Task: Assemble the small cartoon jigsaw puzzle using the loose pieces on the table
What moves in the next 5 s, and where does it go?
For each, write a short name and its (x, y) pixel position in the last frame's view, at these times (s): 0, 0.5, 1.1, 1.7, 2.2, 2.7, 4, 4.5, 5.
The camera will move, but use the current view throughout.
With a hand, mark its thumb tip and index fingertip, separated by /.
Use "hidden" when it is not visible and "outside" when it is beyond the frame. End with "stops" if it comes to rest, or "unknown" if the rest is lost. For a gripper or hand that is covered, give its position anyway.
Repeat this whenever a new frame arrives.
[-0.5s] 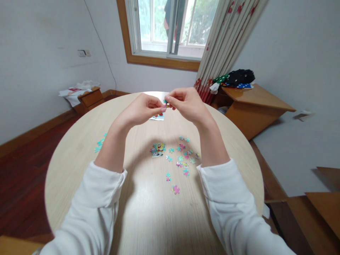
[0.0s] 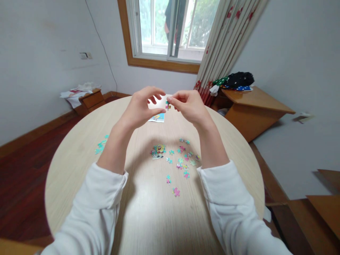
teal and pink jigsaw piece: (168, 105) (168, 102) (167, 102) (161, 96) (163, 94) (163, 93) (161, 108) (160, 104) (161, 94)
left hand: (165, 111)/(165, 99) (165, 106)/(167, 100) (166, 105)/(168, 100) (159, 99)/(162, 95) (161, 96)/(163, 93) (164, 96)/(162, 88) (164, 109)/(159, 108) (162, 106)/(158, 104) (161, 96)/(161, 92)
right hand: (160, 97)/(169, 106) (162, 92)/(170, 104) (163, 92)/(168, 104) (163, 99)/(164, 87) (163, 96)/(161, 90) (161, 94)/(161, 91) (159, 110)/(160, 109) (160, 107)/(159, 104) (161, 97)/(159, 93)

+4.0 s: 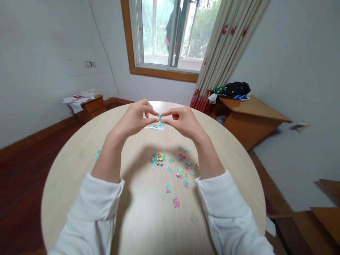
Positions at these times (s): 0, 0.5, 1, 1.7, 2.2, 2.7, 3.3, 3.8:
teal and pink jigsaw piece: (160, 118) (159, 114) (161, 105) (160, 114) (160, 113) (162, 108) (160, 111) (160, 112)
left hand: (163, 119)/(158, 117) (161, 116)/(157, 114) (160, 107)/(161, 104) (163, 115)/(159, 113) (163, 114)/(160, 112) (160, 101)/(160, 107) (164, 110)/(164, 118) (163, 111)/(162, 120)
right hand: (159, 120)/(159, 118) (160, 116)/(158, 114) (160, 108)/(159, 104) (159, 119)/(157, 110) (159, 117)/(157, 109) (160, 114)/(159, 104) (160, 116)/(157, 106) (159, 116)/(157, 107)

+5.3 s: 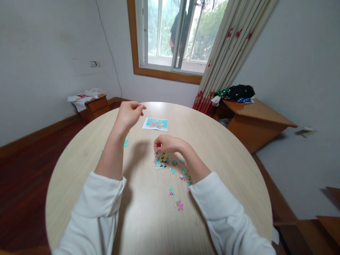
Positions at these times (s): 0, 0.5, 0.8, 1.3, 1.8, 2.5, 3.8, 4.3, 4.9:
left hand: (141, 108)/(146, 109) (141, 106)/(146, 109) (141, 106)/(146, 109) (142, 107)/(146, 109) (142, 107)/(147, 110) (142, 107)/(147, 109) (146, 108)/(146, 111) (123, 96)/(123, 102) (132, 98)/(131, 105)
right hand: (160, 151)/(156, 154) (159, 154)/(156, 156) (159, 153)/(156, 155) (159, 155)/(156, 156) (160, 155)/(158, 156) (160, 156)/(158, 156) (168, 129)/(176, 130) (205, 100)/(212, 108) (203, 104)/(210, 110)

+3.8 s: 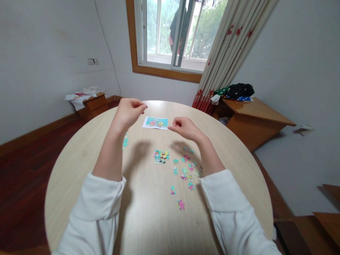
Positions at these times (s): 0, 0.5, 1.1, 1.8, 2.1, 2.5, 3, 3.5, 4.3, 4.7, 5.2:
teal and white jigsaw piece: (175, 171) (175, 171) (175, 171) (175, 171) (175, 171) (175, 171) hidden hidden hidden (172, 122) (171, 113)
left hand: (146, 106)/(146, 109) (122, 94)/(122, 100) (132, 95)/(130, 103) (151, 120)/(152, 122) (163, 147)/(165, 149) (170, 172)/(172, 165) (169, 172)/(173, 166) (168, 175)/(170, 165) (169, 165)/(172, 167) (174, 126)/(166, 121) (175, 114)/(164, 110)
right hand: (168, 128)/(176, 129) (206, 98)/(213, 106) (204, 101)/(212, 108) (201, 102)/(210, 108) (201, 98)/(212, 106) (197, 98)/(209, 104) (197, 99)/(207, 104) (195, 100)/(205, 105) (191, 102)/(198, 109) (175, 120)/(173, 127) (172, 114)/(172, 121)

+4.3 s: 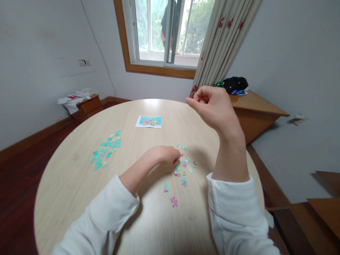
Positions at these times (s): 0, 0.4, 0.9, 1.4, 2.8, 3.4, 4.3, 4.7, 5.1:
teal and white jigsaw piece: hidden (166, 121) (164, 112) (164, 113) (160, 127) (160, 124) (163, 109) (160, 104) (160, 103)
left hand: (167, 163)/(171, 165) (170, 125)/(161, 119) (170, 112)/(158, 109) (167, 111)/(159, 110) (158, 127)/(159, 128) (161, 124)/(160, 124) (165, 114)/(162, 109) (162, 109)/(159, 105) (162, 108)/(159, 104)
right hand: (185, 99)/(193, 106) (170, 118)/(169, 126) (166, 112)/(168, 119) (165, 112)/(166, 119) (162, 126)/(163, 131) (162, 122)/(163, 128) (162, 107)/(164, 114) (163, 107)/(159, 104) (160, 106)/(158, 104)

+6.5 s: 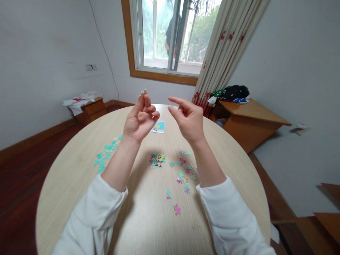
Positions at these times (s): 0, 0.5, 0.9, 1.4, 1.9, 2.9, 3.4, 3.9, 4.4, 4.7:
teal and white jigsaw piece: (143, 93) (146, 98) (160, 103) (163, 106) (164, 106) (162, 121) (158, 142) (158, 151) stops
left hand: (151, 95)/(157, 92) (150, 96)/(161, 99) (163, 105)/(159, 101) (166, 108)/(163, 104) (164, 109)/(163, 104) (164, 122)/(163, 118) (156, 120)/(156, 120) stops
right hand: (167, 105)/(165, 99) (166, 103)/(164, 98) (164, 107)/(162, 101) (164, 107)/(163, 104) (164, 105)/(165, 107) (164, 117)/(164, 119) (159, 139)/(159, 141) (159, 149)/(159, 150) stops

